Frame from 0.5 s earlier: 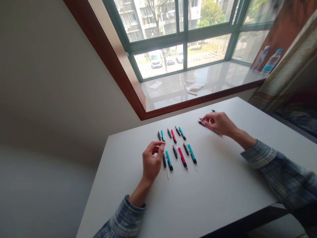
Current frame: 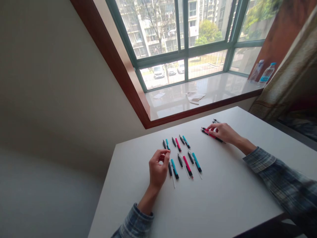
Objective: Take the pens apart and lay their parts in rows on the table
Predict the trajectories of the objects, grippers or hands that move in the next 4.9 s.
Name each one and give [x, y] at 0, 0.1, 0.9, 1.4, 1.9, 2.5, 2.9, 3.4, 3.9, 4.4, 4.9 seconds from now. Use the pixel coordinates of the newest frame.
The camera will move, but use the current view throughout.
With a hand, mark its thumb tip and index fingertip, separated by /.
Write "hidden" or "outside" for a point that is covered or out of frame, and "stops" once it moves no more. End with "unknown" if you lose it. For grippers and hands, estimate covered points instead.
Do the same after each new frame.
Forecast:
red pen (barrel): [212, 133] [212, 132] [204, 125] [180, 135] [176, 138] [177, 140] [178, 141] [178, 149] [179, 145] [182, 144] [191, 145]
left hand: [169, 153]/[171, 154] [168, 153]/[169, 153] [151, 145]/[153, 146] [168, 152]/[168, 148] [164, 151]/[163, 161] [162, 150]/[159, 162] [162, 150]/[159, 164] [163, 150]/[161, 166] [165, 150]/[166, 157] [164, 149]/[165, 155] [176, 154]/[178, 152]
right hand: [209, 132]/[208, 131] [210, 132]/[207, 130] [205, 123]/[205, 124] [186, 137]/[188, 139] [185, 140]/[185, 141] [184, 144]/[185, 144] [183, 147]/[182, 146] [181, 153]/[181, 157] [182, 149]/[183, 154] [184, 151]/[185, 151] [181, 155]/[184, 153]

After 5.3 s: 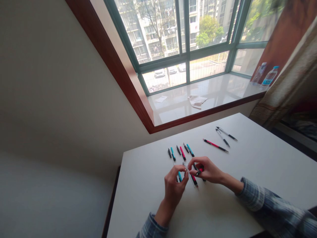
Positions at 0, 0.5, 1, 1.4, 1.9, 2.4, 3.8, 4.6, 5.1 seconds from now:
red pen (barrel): [200, 171] [199, 170] [202, 154] [200, 157] [193, 141] [193, 142] [153, 166] [165, 160] [165, 166]
left hand: [187, 172]/[187, 174] [190, 173]/[190, 174] [182, 172]/[189, 170] [176, 173]/[184, 169] [174, 175]/[182, 173] [175, 175]/[181, 175] [137, 159]/[154, 169] [150, 153]/[158, 142] [162, 160]/[158, 156]
right hand: [189, 174]/[190, 172] [189, 176]/[189, 172] [197, 157]/[194, 156] [200, 157]/[196, 156] [189, 142]/[190, 142] [189, 143]/[189, 138] [163, 164]/[165, 176] [164, 154]/[166, 166] [160, 165]/[163, 174]

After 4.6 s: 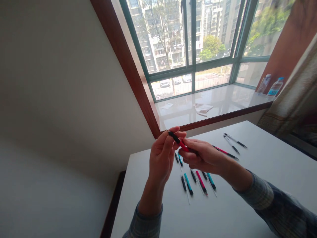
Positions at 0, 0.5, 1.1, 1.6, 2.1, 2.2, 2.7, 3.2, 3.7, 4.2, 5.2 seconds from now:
red pen (barrel): [183, 145] [183, 150] [186, 156] [187, 147] [186, 144] [187, 144] [186, 154] [198, 141] [200, 143] [198, 139] [210, 150]
black pen grip section: hidden hidden hidden hidden [170, 137] [171, 136] [157, 130] [179, 141] [183, 145] [181, 141] [204, 149]
thin white ink refill: hidden hidden hidden hidden hidden [180, 142] [170, 138] [191, 136] [192, 144] [192, 135] [177, 163]
left hand: [171, 136]/[177, 130] [182, 143]/[176, 142] [177, 147]/[177, 145] [174, 140]/[178, 135] [173, 136]/[170, 137] [173, 135]/[171, 135] [151, 128]/[155, 124] [180, 137]/[174, 130] [185, 140]/[180, 130] [191, 145]/[185, 135] [177, 161]/[178, 163]
right hand: [182, 140]/[182, 152] [179, 148]/[180, 160] [182, 150]/[180, 161] [184, 141]/[183, 154] [178, 151]/[180, 146] [178, 149]/[178, 146] [176, 144]/[173, 148] [180, 152]/[177, 134] [185, 154]/[180, 135] [182, 151]/[180, 137] [205, 155]/[202, 147]

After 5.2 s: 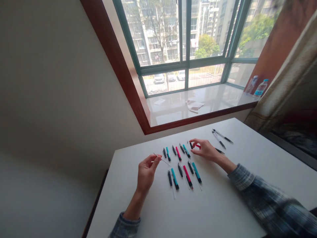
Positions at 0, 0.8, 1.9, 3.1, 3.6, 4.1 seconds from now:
red pen (barrel): [197, 145] [196, 148] [189, 172] [202, 150] stops
thin white ink refill: [161, 159] [173, 168] [175, 166] [196, 148] [195, 150] [193, 151]
left hand: [161, 157]/[162, 159] [172, 164]/[172, 170] [176, 163]/[177, 164] [167, 159]/[169, 161] [169, 160]/[171, 162] [171, 161]/[172, 163]
right hand: [192, 151]/[189, 143] [191, 151]/[187, 146] [180, 177]/[182, 177] [197, 151]/[205, 155] [196, 155]/[199, 156] [194, 156]/[198, 157]

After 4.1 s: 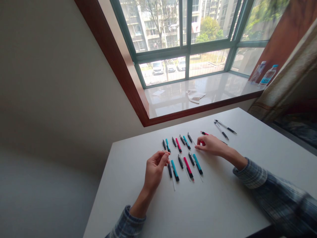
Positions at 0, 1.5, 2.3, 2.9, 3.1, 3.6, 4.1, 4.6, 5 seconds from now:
red pen (barrel): [203, 143] [206, 134] [202, 133] [201, 129] [196, 137] [183, 158] [184, 154] [187, 147] [204, 131]
left hand: [169, 154]/[171, 156] [184, 169]/[186, 169] [186, 171]/[188, 172] [183, 167]/[186, 167] [177, 161]/[179, 157] [180, 161]/[179, 158] [182, 161]/[179, 159] stops
right hand: [195, 147]/[199, 148] [197, 134]/[195, 134] [195, 135]/[194, 135] [198, 132]/[194, 126] [193, 135]/[191, 134] [183, 162]/[179, 163] [188, 148]/[187, 145] [192, 140]/[190, 136] [201, 132]/[199, 131]

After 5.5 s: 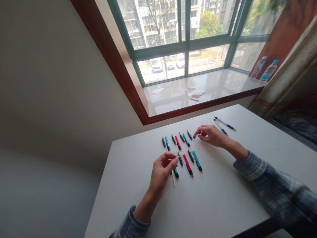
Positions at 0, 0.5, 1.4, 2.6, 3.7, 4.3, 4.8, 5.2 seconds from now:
red pen with black grip: [213, 133] [213, 133] [213, 133] [213, 133] [213, 133] [209, 137] [186, 143] [180, 145]
left hand: [180, 158]/[177, 159] [179, 158]/[177, 159] [181, 159]/[178, 160] [185, 159]/[181, 160] [183, 161]/[183, 163] [174, 161]/[177, 155] [173, 157]/[172, 152] [171, 157]/[171, 157]
right hand: [198, 136]/[195, 136] [197, 136]/[196, 138] [197, 140]/[195, 141] [183, 159]/[182, 157] [202, 124]/[201, 125] [202, 130]/[199, 128] [195, 134]/[196, 133] [191, 138]/[193, 138]

